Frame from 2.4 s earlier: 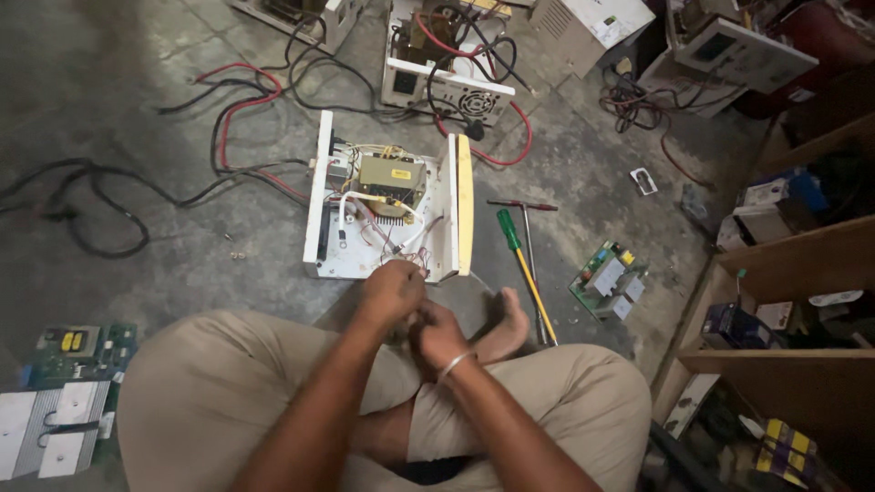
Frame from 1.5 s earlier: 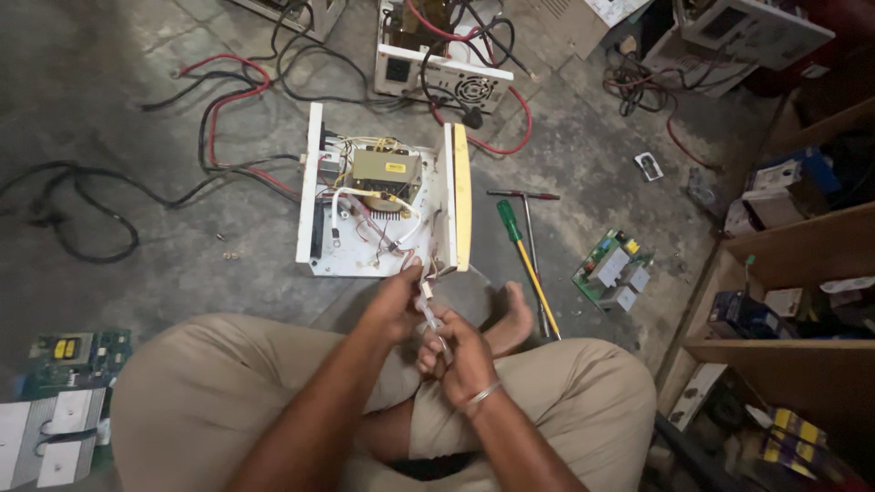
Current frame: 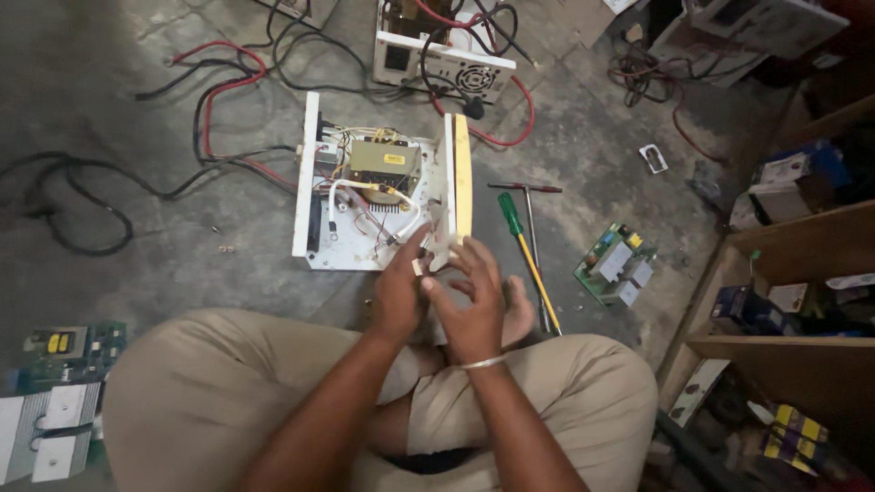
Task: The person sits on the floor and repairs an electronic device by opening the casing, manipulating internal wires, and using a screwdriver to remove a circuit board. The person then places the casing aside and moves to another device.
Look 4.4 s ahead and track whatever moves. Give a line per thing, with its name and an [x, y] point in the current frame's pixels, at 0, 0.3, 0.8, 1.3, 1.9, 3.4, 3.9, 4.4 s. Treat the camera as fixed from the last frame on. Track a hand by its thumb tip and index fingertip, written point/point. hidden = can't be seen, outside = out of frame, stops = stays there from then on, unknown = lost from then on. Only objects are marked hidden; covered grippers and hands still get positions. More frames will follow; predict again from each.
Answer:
translucent white wire sleeve: hidden [474, 268] [440, 302] [439, 269] [482, 263] [387, 261] [390, 277] [474, 266]
left hand: [430, 268]/[424, 228] [426, 258]/[433, 238] [424, 270]/[418, 246] [412, 253]/[421, 253] [401, 258]/[398, 251] [435, 281]/[421, 271] [425, 281]/[422, 262] [387, 248]/[397, 251]
right hand: [425, 281]/[457, 242] [454, 270]/[459, 261] [416, 304]/[420, 293] [468, 273]/[459, 258] [469, 261]/[490, 224] [413, 360]/[423, 356] [428, 277]/[423, 255] [417, 292]/[410, 284]

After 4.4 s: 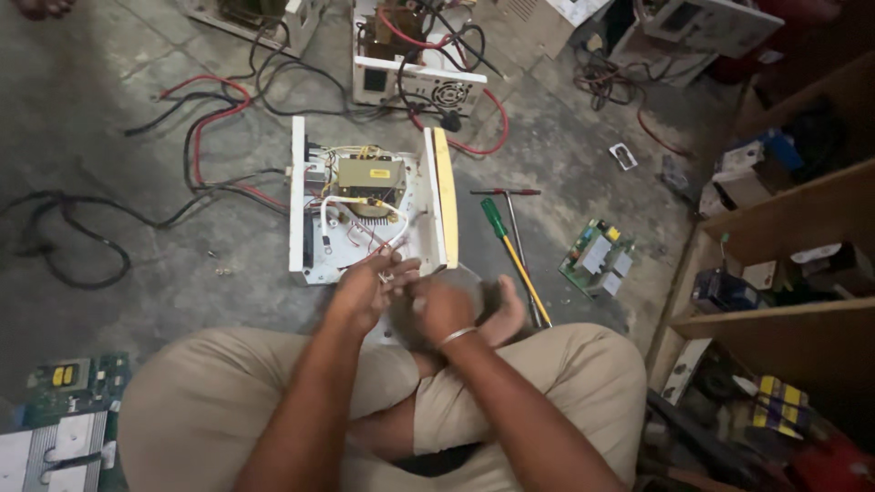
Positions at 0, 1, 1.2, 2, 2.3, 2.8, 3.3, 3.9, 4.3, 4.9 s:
cream-yellow plastic front panel with small green boards and wires: [446, 198] [446, 198] [446, 198] [446, 198] [455, 195] [464, 196] [464, 197] [498, 186] [513, 199] [522, 206]
translucent white wire sleeve: [469, 272] [480, 240] [478, 278] [482, 315] stops
left hand: [385, 257]/[395, 259] [415, 288]/[414, 301] [401, 263]/[414, 266] [414, 285]/[414, 295] [401, 299]/[393, 310] [424, 263]/[423, 285] [451, 261]/[442, 259] [467, 246]/[455, 248] [453, 240]/[452, 241] [432, 235]/[416, 217]
right hand: [415, 299]/[408, 291] [467, 256]/[477, 261] [425, 318]/[434, 313] [498, 272]/[493, 255] [450, 214]/[452, 212] [454, 206]/[454, 208] [454, 212]/[470, 191] [493, 202]/[513, 181] [525, 207]/[534, 181] [548, 215]/[559, 185]

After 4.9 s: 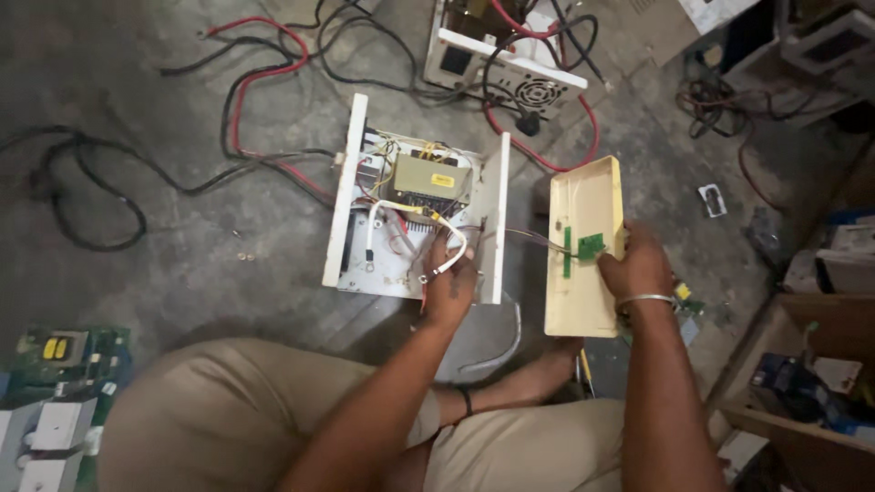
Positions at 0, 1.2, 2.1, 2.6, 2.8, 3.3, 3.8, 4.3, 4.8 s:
cream-yellow plastic front panel with small green boards and wires: [584, 247] [602, 230] [640, 211] [636, 205] [634, 203] [633, 204] [678, 195] [683, 203] [814, 187]
left hand: [468, 252]/[453, 227] [457, 267]/[451, 246] [469, 240]/[457, 224] [470, 241]/[470, 222] [467, 236]/[473, 224] [470, 231]/[475, 223] [471, 228]/[469, 217] [470, 228]/[469, 225] [510, 241]/[471, 228]
right hand: [605, 255]/[624, 222] [623, 234]/[640, 207] [657, 221]/[687, 198] [653, 212]/[684, 187] [652, 212]/[682, 188] [650, 215]/[677, 186] [692, 211]/[722, 189] [693, 222]/[724, 198] [783, 243]/[864, 219]

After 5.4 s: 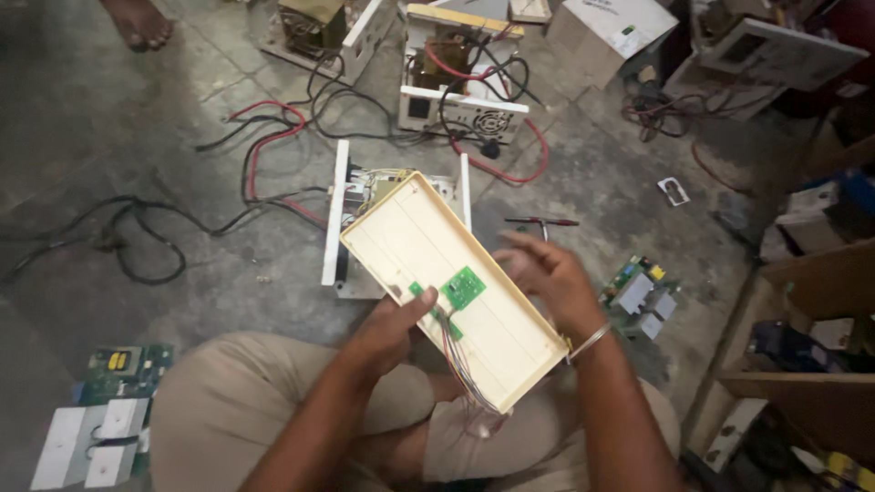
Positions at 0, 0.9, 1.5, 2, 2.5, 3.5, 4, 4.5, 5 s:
cream-yellow plastic front panel with small green boards and wires: [453, 291] [377, 234] [393, 282] [372, 263] [339, 254] [290, 252] [302, 268] [318, 237] [357, 268]
long yellow screwdriver with green handle: [545, 293] [545, 293] [538, 285] [587, 218] [474, 280] [428, 326] [444, 331] [442, 325] [477, 321]
left hand: [432, 293]/[444, 272] [349, 264]/[372, 230] [397, 295]/[400, 276] [381, 277]/[373, 259] [362, 268]/[343, 252] [318, 263]/[303, 253] [318, 263]/[304, 248] [328, 256]/[318, 240] [375, 284]/[369, 281]
right hand: [514, 271]/[508, 248] [443, 307]/[437, 296] [526, 276]/[537, 271] [579, 232]/[587, 222] [508, 364]/[510, 312] [490, 402]/[478, 356] [510, 394]/[503, 357] [506, 380]/[484, 355] [545, 363]/[554, 325]

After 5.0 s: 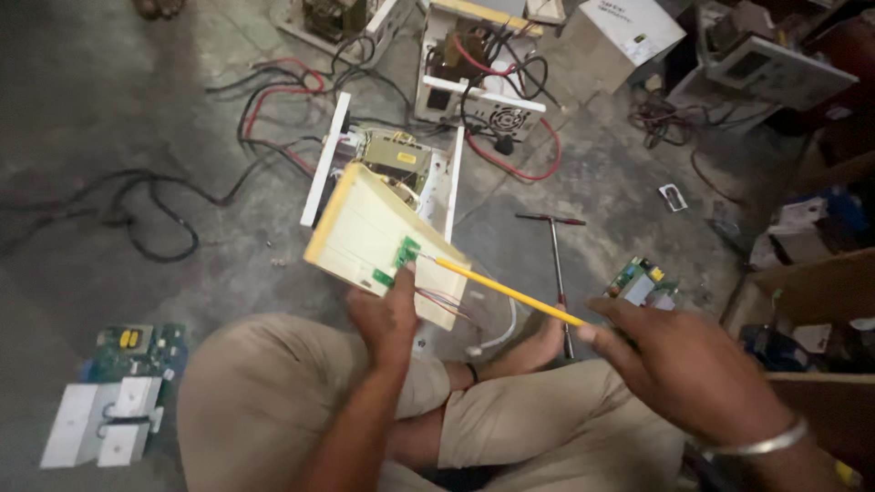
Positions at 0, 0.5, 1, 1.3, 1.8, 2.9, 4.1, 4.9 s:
cream-yellow plastic front panel with small green boards and wires: [388, 247] [392, 259] [398, 267] [403, 270] [408, 270] stops
long yellow screwdriver with green handle: [526, 299] [498, 257] [442, 239] [425, 240] [413, 243] [422, 253] [466, 268] [412, 234]
left hand: [407, 263]/[399, 261] [408, 271]/[399, 270] [408, 275]/[400, 267] [412, 276]/[405, 268] [418, 276]/[411, 271] stops
right hand: [590, 342]/[595, 305] [571, 280]/[583, 254] [521, 253]/[543, 241] [517, 226]/[523, 221] [484, 242]/[494, 234] [486, 243]/[487, 231] [508, 284]/[520, 276] [469, 246]/[479, 243]

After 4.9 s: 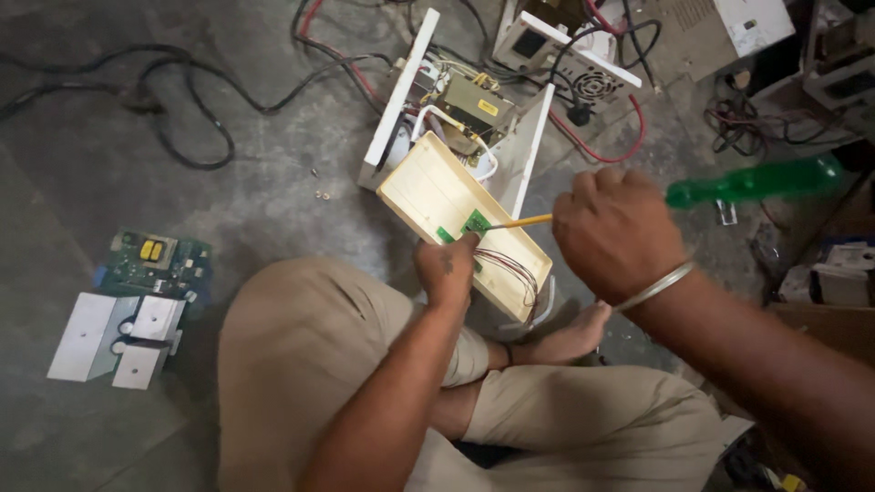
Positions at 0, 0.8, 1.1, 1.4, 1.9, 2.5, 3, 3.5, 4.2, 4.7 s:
cream-yellow plastic front panel with small green boards and wires: [465, 225] [469, 227] [470, 227] [471, 227] [481, 234] [504, 258] [502, 260] [511, 266] [514, 269] [512, 273]
long yellow screwdriver with green handle: [615, 206] [619, 232] [617, 223] [623, 243] [596, 270] [676, 338] stops
left hand: [476, 236]/[467, 231] [480, 235]/[467, 227] [481, 234]/[469, 227] [482, 234]/[470, 225] [486, 240]/[479, 227] [506, 267]/[497, 247] [511, 272]/[500, 255] [514, 273]/[514, 256] [519, 278]/[518, 264] [512, 279]/[507, 265]
right hand: [570, 222]/[582, 222] [560, 238]/[572, 234] [558, 232]/[570, 228] [573, 233]/[576, 230] [589, 281]/[596, 279] [591, 246]/[598, 244] [540, 276]/[543, 269] [537, 266]/[543, 257] [540, 273]/[546, 262] [570, 267]/[574, 263]

